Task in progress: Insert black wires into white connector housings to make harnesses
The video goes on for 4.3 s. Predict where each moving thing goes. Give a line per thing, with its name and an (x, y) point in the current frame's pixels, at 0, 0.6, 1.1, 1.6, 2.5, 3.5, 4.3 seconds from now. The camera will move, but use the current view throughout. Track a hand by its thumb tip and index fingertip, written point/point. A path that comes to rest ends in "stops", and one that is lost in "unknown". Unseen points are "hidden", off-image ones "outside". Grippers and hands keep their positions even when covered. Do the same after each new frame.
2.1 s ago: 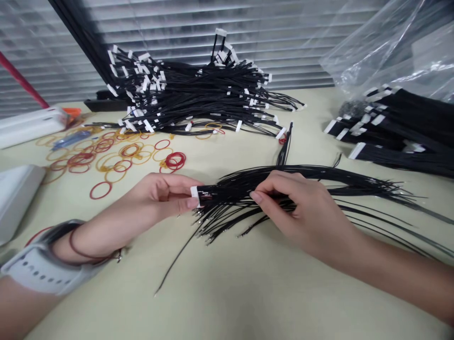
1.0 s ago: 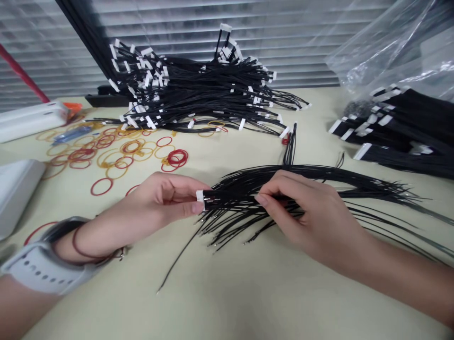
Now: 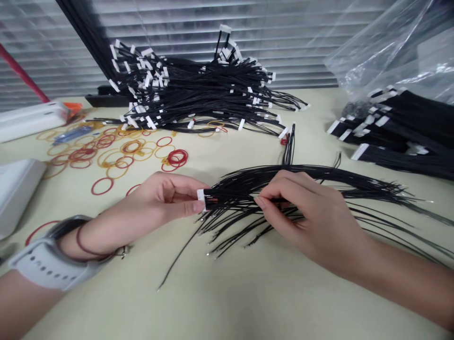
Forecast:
black wire harness with white connector: (209, 196) (209, 197) (210, 197) (209, 198) (212, 202) (218, 207) (217, 209)
single black wire: (254, 198) (255, 204) (255, 205) (253, 204) (250, 204) (247, 204) (246, 209)
left hand: (210, 205)/(225, 190) (209, 203)/(223, 189) (207, 207)/(220, 190) (211, 206)/(225, 183) (210, 214)/(224, 193) (217, 218)/(234, 204) (215, 221)/(229, 206)
right hand: (264, 199)/(265, 207) (264, 202)/(265, 212) (265, 203)/(267, 213) (264, 201)/(265, 211) (260, 202)/(263, 213) (259, 202)/(269, 213) (251, 207)/(258, 214)

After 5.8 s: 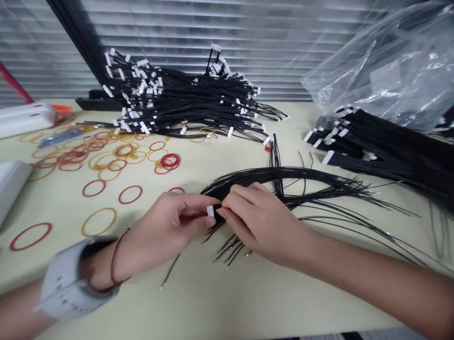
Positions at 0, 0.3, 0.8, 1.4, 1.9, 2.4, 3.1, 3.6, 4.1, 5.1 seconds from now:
black wire harness with white connector: (214, 211) (210, 198) (205, 191) (205, 191) (204, 191) (205, 189) (203, 187) (205, 191) (207, 193) (209, 199)
single black wire: hidden hidden hidden hidden (234, 236) (235, 198) (237, 193) (235, 194) (234, 196) (234, 201)
left hand: (215, 218)/(225, 210) (207, 205)/(216, 196) (202, 196)/(208, 190) (203, 193)/(210, 187) (201, 194)/(207, 187) (204, 195)/(206, 197) (200, 193)/(205, 191) (205, 196)/(211, 193) (207, 198)/(213, 195) (208, 205)/(215, 199)
right hand: (224, 209)/(230, 217) (234, 201)/(235, 196) (251, 202)/(242, 196) (231, 234)/(233, 236) (251, 228)/(248, 237) (244, 197)/(241, 201) (243, 192)/(241, 196) (243, 194)/(244, 201) (241, 195)/(243, 202) (243, 199)/(244, 205)

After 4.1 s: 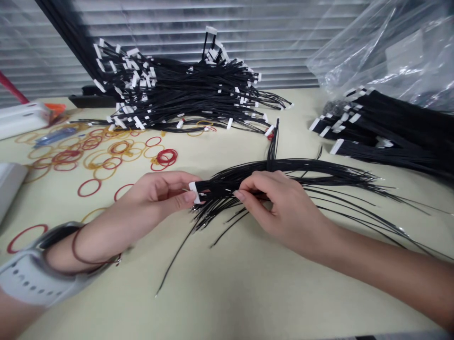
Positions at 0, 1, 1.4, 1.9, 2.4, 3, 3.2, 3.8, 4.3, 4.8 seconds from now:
black wire harness with white connector: (203, 190) (205, 196) (206, 198) (206, 199) (211, 201) (212, 197) (210, 196) (212, 201) (212, 202) (215, 207)
single black wire: (233, 192) (232, 197) (233, 198) (232, 200) (230, 206) (232, 199) (249, 189) (224, 201) (222, 203) (226, 207)
left hand: (203, 195)/(210, 192) (204, 203)/(212, 196) (205, 203)/(213, 197) (207, 203)/(215, 198) (207, 208)/(215, 195) (209, 204)/(218, 192) (208, 202)/(217, 192) (210, 207)/(218, 195) (208, 209)/(216, 198) (213, 212)/(223, 203)
right hand: (240, 191)/(243, 198) (242, 195)/(244, 202) (243, 193)/(244, 201) (242, 196)/(245, 204) (236, 203)/(238, 210) (240, 196)/(240, 206) (257, 186)/(252, 197) (242, 203)/(232, 209) (243, 207)/(227, 205) (243, 206)/(226, 205)

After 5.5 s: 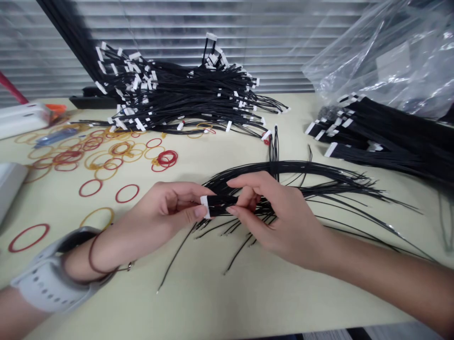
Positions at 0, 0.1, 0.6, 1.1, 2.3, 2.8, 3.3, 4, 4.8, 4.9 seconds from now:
black wire harness with white connector: (214, 205) (213, 205) (217, 212) (206, 190) (201, 184) (201, 184) (203, 191) (214, 204) (216, 207) (216, 207)
single black wire: hidden hidden hidden (238, 215) (271, 195) (270, 203) (245, 195) (227, 210) (227, 214) (227, 214)
left hand: (210, 209)/(218, 200) (210, 209)/(218, 200) (216, 217)/(226, 210) (201, 193)/(207, 182) (200, 186)/(203, 177) (199, 186)/(202, 178) (201, 194)/(210, 185) (212, 209)/(219, 197) (213, 210)/(224, 199) (214, 211)/(224, 199)
right hand: (237, 208)/(229, 188) (237, 209)/(229, 189) (234, 210)/(220, 196) (274, 225)/(256, 233) (253, 191)/(260, 202) (252, 202)/(258, 214) (253, 193)/(258, 204) (235, 209)/(240, 217) (233, 209)/(240, 220) (235, 210)/(243, 221)

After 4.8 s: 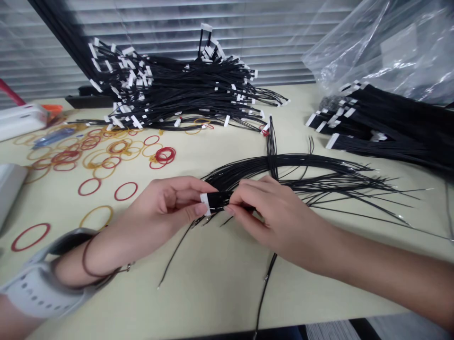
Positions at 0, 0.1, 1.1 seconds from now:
black wire harness with white connector: (213, 202) (213, 203) (214, 212)
single black wire: (224, 209) (225, 209) (220, 218)
left hand: (210, 206)/(221, 194) (211, 206)/(221, 194) (216, 215)/(225, 205)

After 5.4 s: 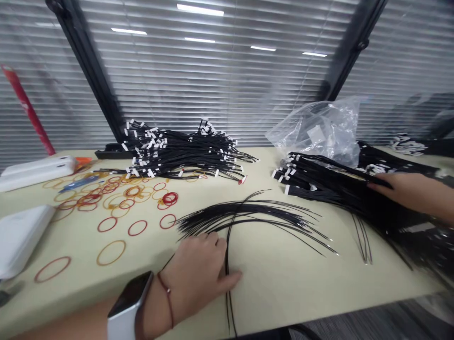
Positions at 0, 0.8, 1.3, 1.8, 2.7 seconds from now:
bundle of loose black wires: (248, 210) (227, 212) (237, 212) (244, 210) (244, 210)
left hand: (239, 272)/(220, 261) (195, 227)/(203, 215) (168, 224)/(179, 223) (148, 209)/(147, 192) (150, 209)/(162, 202)
right hand: (365, 187)/(373, 177) (241, 214)/(235, 211) (266, 218)/(260, 211) (306, 203)/(295, 202) (321, 200)/(310, 198)

